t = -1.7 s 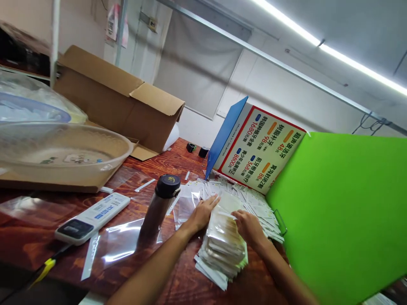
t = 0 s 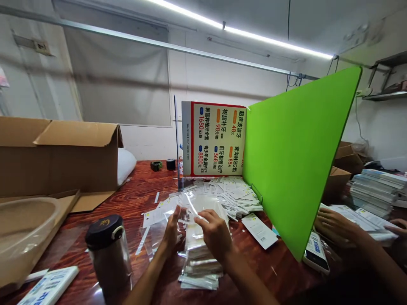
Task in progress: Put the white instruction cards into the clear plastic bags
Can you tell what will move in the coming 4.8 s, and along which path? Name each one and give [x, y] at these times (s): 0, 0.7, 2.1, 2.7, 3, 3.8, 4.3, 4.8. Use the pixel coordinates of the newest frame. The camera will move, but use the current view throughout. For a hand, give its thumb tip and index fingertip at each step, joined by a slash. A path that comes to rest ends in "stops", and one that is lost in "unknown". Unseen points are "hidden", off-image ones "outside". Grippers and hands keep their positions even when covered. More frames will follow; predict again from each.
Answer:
white instruction card: hidden hidden [203, 213] [188, 200] [192, 203] [198, 208] [199, 210] [198, 213]
clear plastic bag: [198, 210] [191, 210] [183, 217] [184, 204] [186, 205] [191, 206] [188, 201] [187, 203]
left hand: [179, 206]/[188, 213] [186, 206]/[187, 213] [183, 205]/[187, 210] [178, 204]/[174, 205] [181, 205]/[176, 206] [187, 207]/[185, 208] stops
right hand: [202, 221]/[189, 220] [266, 236]/[274, 238] [214, 203]/[220, 208] [221, 197]/[224, 201] [221, 200]/[223, 197] [214, 213]/[209, 207] [213, 214]/[209, 213] [209, 221]/[208, 208]

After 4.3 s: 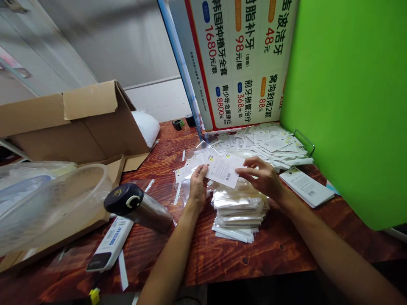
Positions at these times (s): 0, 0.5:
right hand: [241, 174]/[236, 173] [236, 182]/[233, 167]

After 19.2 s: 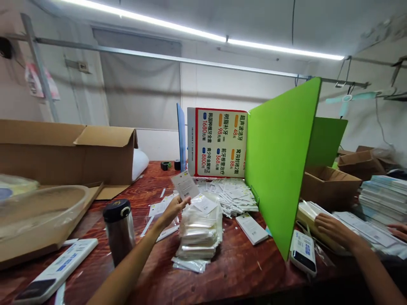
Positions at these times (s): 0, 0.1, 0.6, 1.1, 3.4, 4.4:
white instruction card: [185, 186] [192, 186] [212, 219] [212, 213] hidden hidden
white instruction card: [203, 204] [203, 204] [203, 204] [203, 204] [219, 182] [210, 188]
clear plastic bag: [185, 187] [192, 188] [212, 222] [211, 215] hidden hidden
left hand: [193, 198]/[190, 204] [198, 201]/[195, 204] [204, 247]/[200, 205] [199, 222]/[205, 216] [185, 204]/[183, 207] [186, 205]/[185, 200]
right hand: [259, 283]/[254, 256] [254, 268]/[249, 247] [218, 230]/[215, 227] [215, 220]/[211, 221] [227, 195]/[228, 198] [219, 205]/[218, 211]

